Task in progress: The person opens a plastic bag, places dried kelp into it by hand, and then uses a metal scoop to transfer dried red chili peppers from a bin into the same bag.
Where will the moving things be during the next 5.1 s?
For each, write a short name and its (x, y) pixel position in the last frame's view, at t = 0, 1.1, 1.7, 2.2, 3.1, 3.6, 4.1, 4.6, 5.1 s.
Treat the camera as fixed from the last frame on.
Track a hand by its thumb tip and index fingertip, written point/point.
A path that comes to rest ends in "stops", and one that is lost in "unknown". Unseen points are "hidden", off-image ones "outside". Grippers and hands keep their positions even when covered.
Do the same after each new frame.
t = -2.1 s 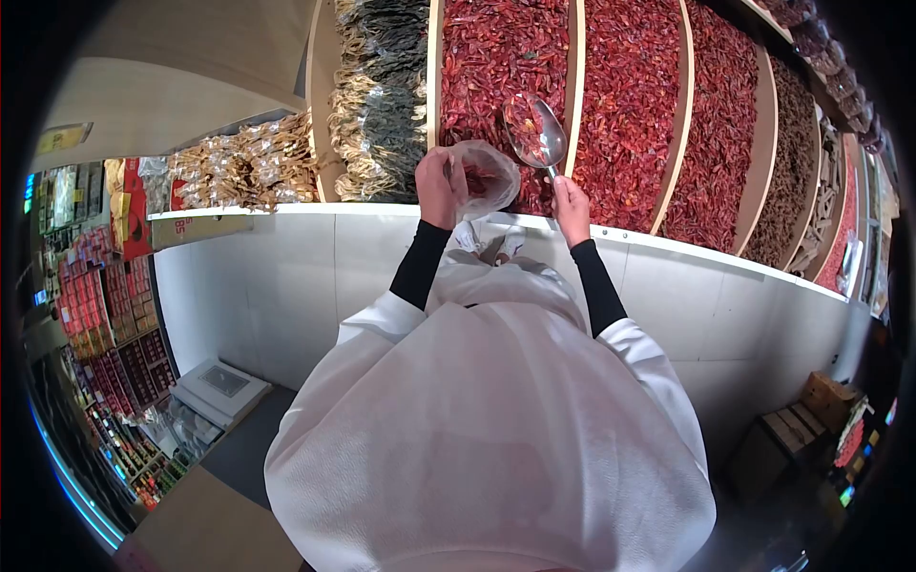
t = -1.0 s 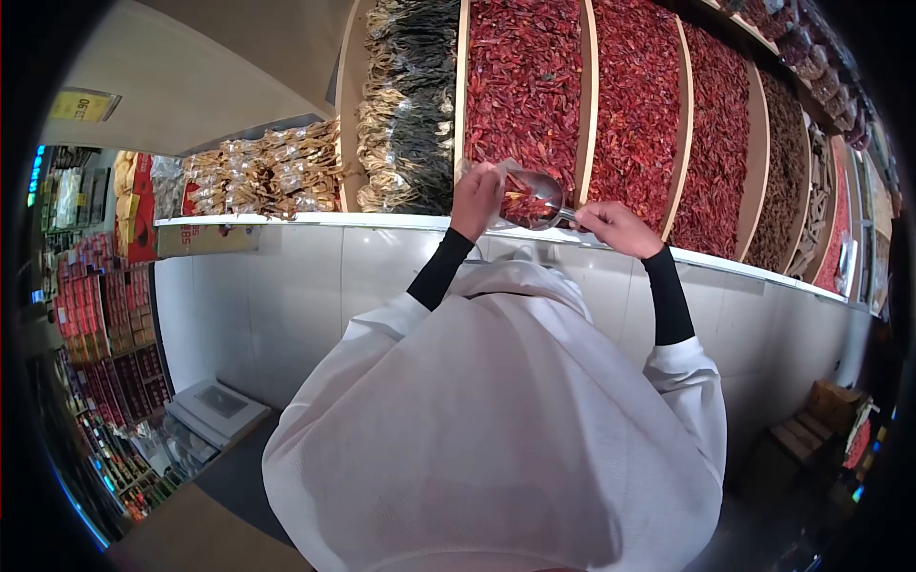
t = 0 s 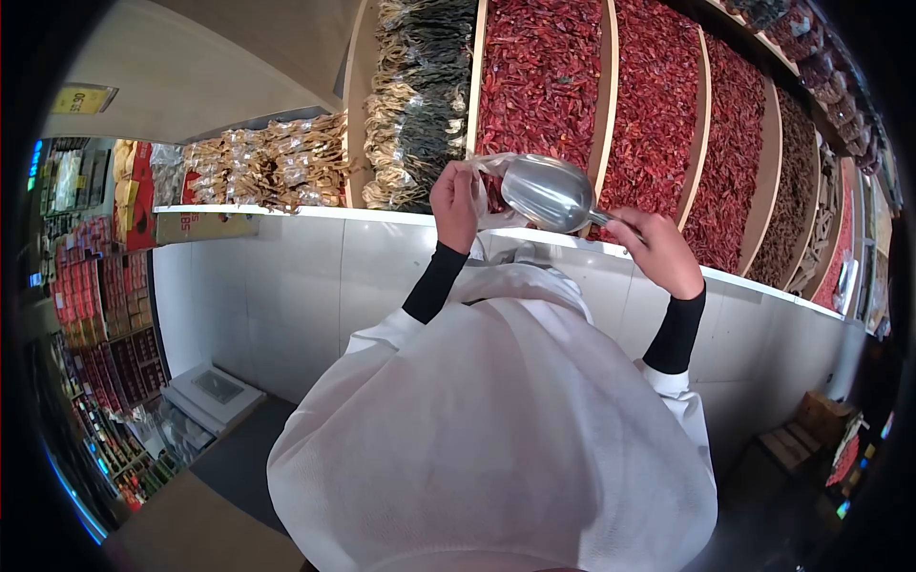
clear plastic bag: (494, 192) (517, 187) (521, 182) (519, 184) (528, 182) (525, 183) (523, 190) (515, 195) (519, 185)
metal scoop: (550, 194) (559, 146) (540, 135) (538, 129) (588, 147) (568, 208) (551, 204) (554, 191) (583, 150)
left hand: (463, 170)/(473, 185) (487, 172)/(495, 185) (494, 164)/(499, 179) (488, 165)/(495, 180) (504, 161)/(513, 178) (519, 166)/(520, 185) (519, 176)/(517, 192) (517, 180)/(514, 206) (501, 161)/(502, 183)
right hand: (614, 227)/(616, 227) (576, 181)/(581, 167) (551, 167)/(549, 171) (556, 170)/(550, 178) (613, 198)/(605, 210) (616, 244)/(617, 257) (596, 223)/(607, 227) (599, 210)/(619, 219) (616, 188)/(623, 191)

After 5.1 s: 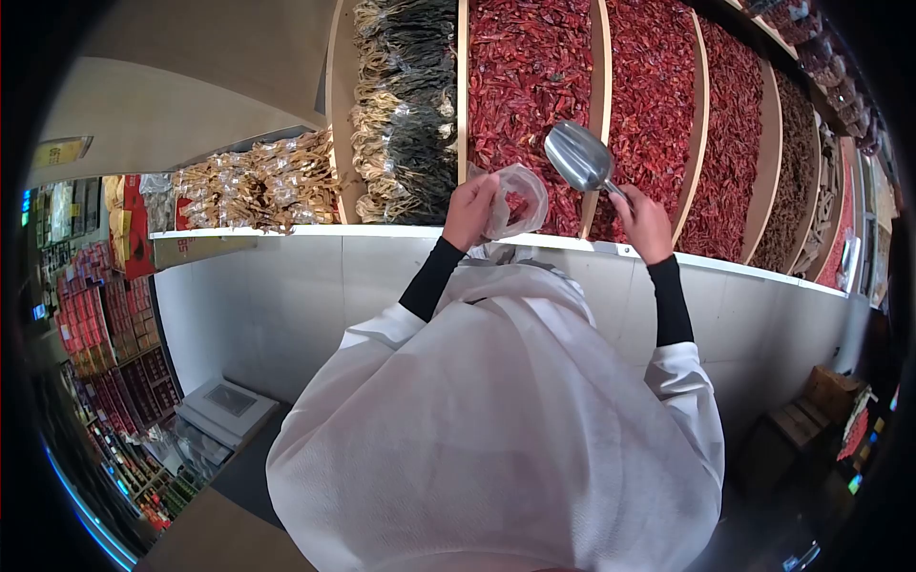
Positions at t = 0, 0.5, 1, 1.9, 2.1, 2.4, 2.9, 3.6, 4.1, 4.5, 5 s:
clear plastic bag: (515, 200) (522, 204) (521, 203) (520, 201) (520, 201) (520, 200) (522, 197) (513, 212) (503, 206) (457, 194) (450, 192)
metal scoop: (580, 157) (558, 151) (538, 150) (535, 138) (543, 136) (558, 136) (572, 199) (548, 227) (595, 192) (562, 215) (534, 201)
left hand: (494, 177)/(497, 199) (503, 186)/(503, 206) (502, 182)/(504, 203) (496, 178)/(507, 192) (494, 176)/(506, 188) (495, 174)/(499, 195) (503, 169)/(503, 194) (512, 191)/(510, 211) (462, 179)/(482, 191) (402, 174)/(419, 196) (392, 172)/(411, 192)
right hand: (616, 196)/(623, 197) (580, 184)/(588, 177) (556, 189)/(556, 184) (558, 183)/(552, 177) (567, 184)/(560, 177) (585, 188)/(575, 182) (626, 236)/(614, 239) (600, 248)/(602, 245) (646, 232)/(637, 238) (602, 239)/(600, 242) (561, 232)/(563, 229)

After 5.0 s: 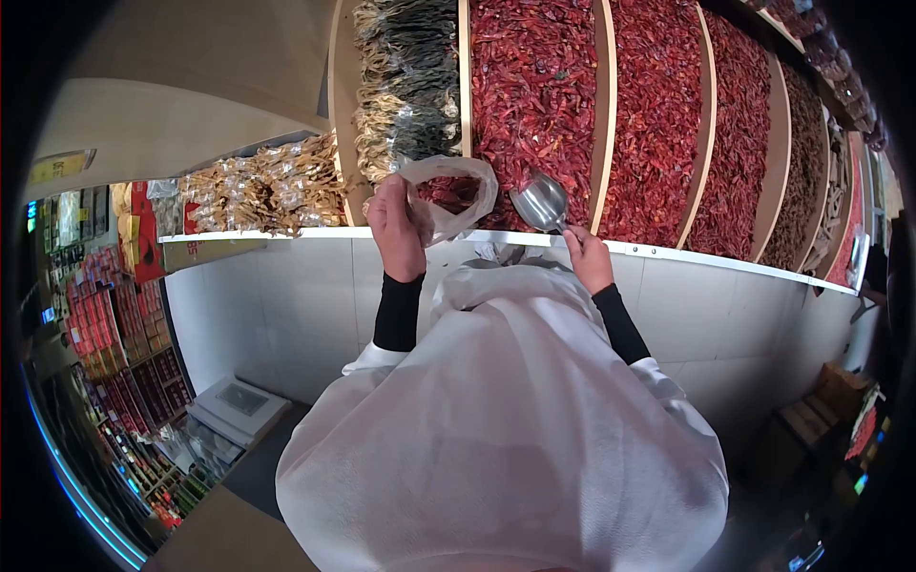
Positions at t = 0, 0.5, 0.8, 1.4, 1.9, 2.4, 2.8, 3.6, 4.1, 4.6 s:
clear plastic bag: (451, 197) (490, 202) (497, 207) (504, 211) (509, 207) (511, 199) (519, 193) (521, 200) (515, 201) (512, 200)
metal scoop: (540, 202) (530, 151) (539, 170) (525, 137) (540, 128) (564, 139) (583, 150) (552, 220) (549, 207) (584, 173)
left hand: (393, 179)/(412, 198) (443, 180)/(457, 203) (454, 181)/(467, 206) (463, 183)/(472, 209) (471, 181)/(480, 205) (475, 172)/(487, 196) (488, 163)/(500, 178) (516, 180)/(523, 190) (505, 184)/(516, 192) (481, 175)/(495, 184)
right hand: (567, 233)/(569, 230) (544, 195)/(546, 187) (552, 214)/(555, 205) (539, 173)/(538, 168) (555, 171)/(555, 162) (584, 190)/(579, 182) (615, 205)/(607, 194) (607, 236)/(602, 233) (594, 221)/(601, 221) (650, 211)/(651, 209)

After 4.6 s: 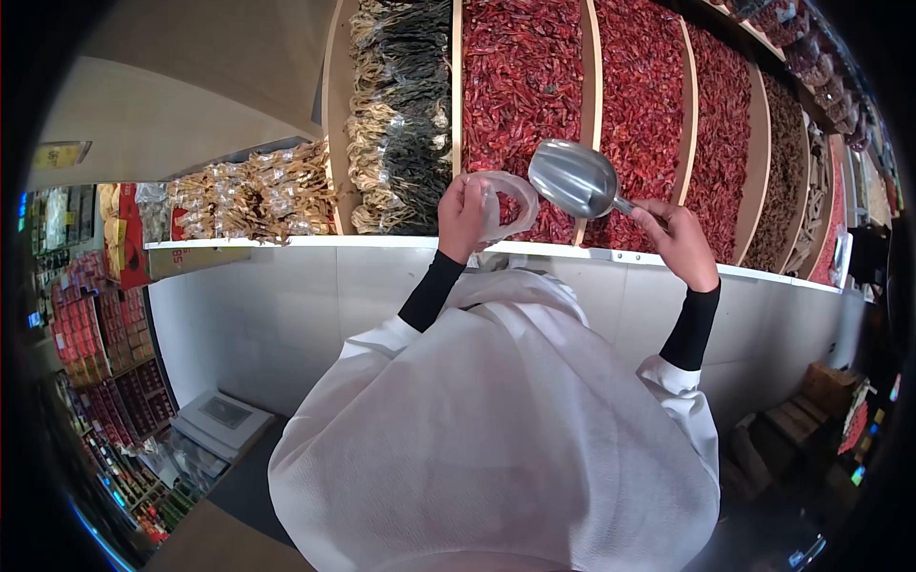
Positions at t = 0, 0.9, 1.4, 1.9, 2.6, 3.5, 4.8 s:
metal scoop: (574, 179) (544, 151) (543, 143) (537, 134) (528, 131) (570, 140) (532, 207)
left hand: (474, 181)/(487, 191) (469, 184)/(481, 194) (468, 183)/(480, 193) (471, 184)/(484, 193) (489, 182)/(499, 192) (484, 169)/(495, 177) (505, 186)/(511, 198)
right hand: (637, 213)/(637, 211) (563, 184)/(566, 183) (562, 178)/(565, 176) (558, 163)/(561, 158) (544, 160)/(541, 160) (594, 196)/(581, 198) (574, 215)/(577, 213)

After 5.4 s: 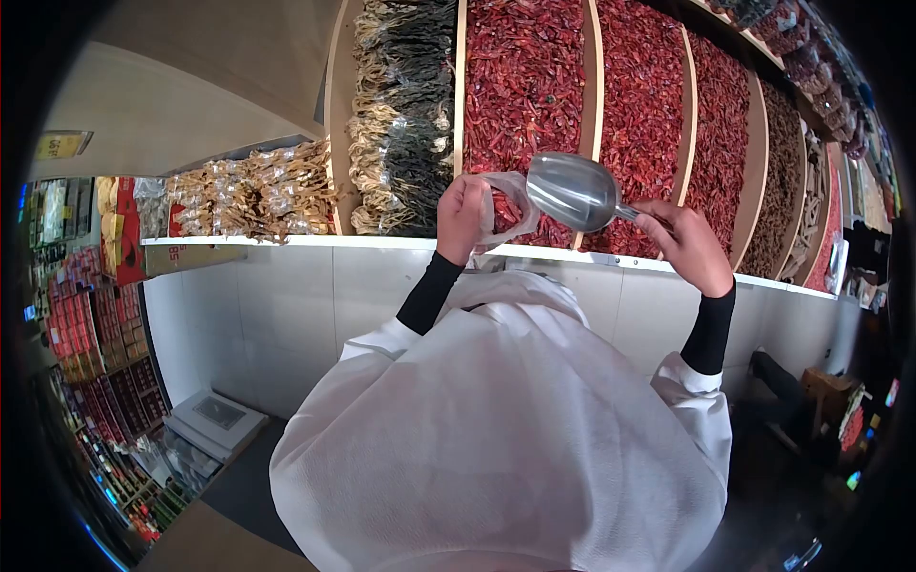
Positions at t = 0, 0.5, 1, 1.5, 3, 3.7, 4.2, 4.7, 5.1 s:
clear plastic bag: (504, 209) (506, 208) (510, 208) (512, 210) (505, 218) (508, 221) (523, 221) (518, 236) (503, 224)
metal scoop: (574, 193) (548, 170) (546, 160) (553, 158) stops
left hand: (477, 182)/(488, 193) (476, 182)/(486, 195) (480, 184)/(491, 197) (489, 186)/(499, 198) (501, 236)/(496, 223) (503, 233)/(509, 201) (516, 250)/(564, 219) (504, 239)/(546, 201) (471, 175)/(468, 141)
right hand: (639, 222)/(636, 214) (564, 222)/(557, 227) (541, 214)/(546, 210) (541, 208)/(539, 204) (500, 239)/(495, 228) (523, 246)/(531, 229) (515, 246)/(538, 183) (507, 248)/(498, 229) (517, 221)/(510, 223)

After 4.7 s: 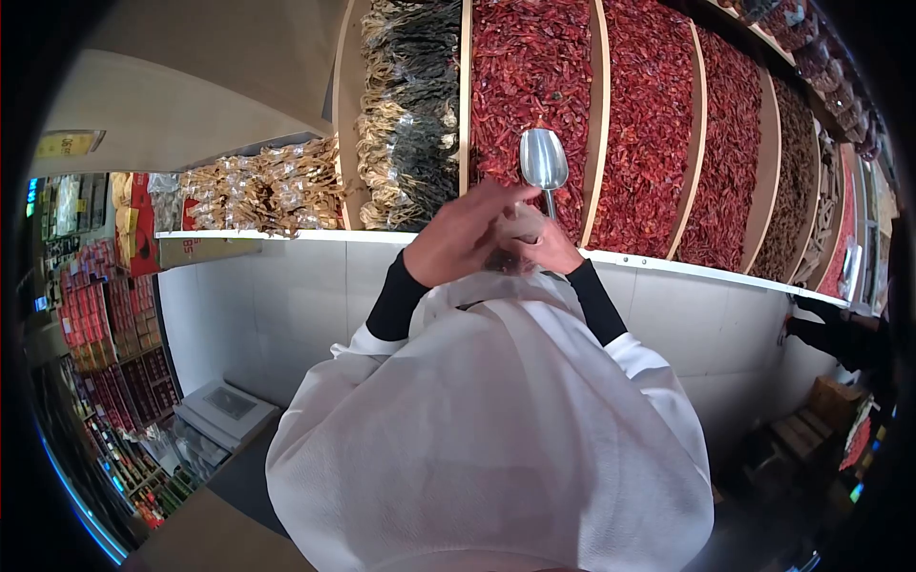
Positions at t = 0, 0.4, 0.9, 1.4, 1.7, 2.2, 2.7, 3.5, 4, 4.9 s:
clear plastic bag: (515, 232) (503, 220) (530, 203) (534, 187) (518, 199) (521, 192) (533, 154) (540, 155) (542, 149) (544, 110)
left hand: (498, 235)/(538, 196) (467, 170)/(465, 138) (486, 201)/(511, 200) (518, 238)/(495, 185) (514, 255)/(511, 190) (499, 232)/(507, 200) (516, 174)/(518, 159) (503, 158)/(523, 163) (496, 161)/(493, 184) (479, 178)/(498, 200)
right hand: (507, 244)/(499, 225) (517, 217)/(511, 219) (560, 173)/(541, 176) (531, 202)/(524, 183) (515, 213)/(508, 196) (587, 209)/(589, 191) (579, 220)/(576, 213) (589, 198)/(585, 205) (603, 173)/(595, 180) (610, 196)/(606, 206)

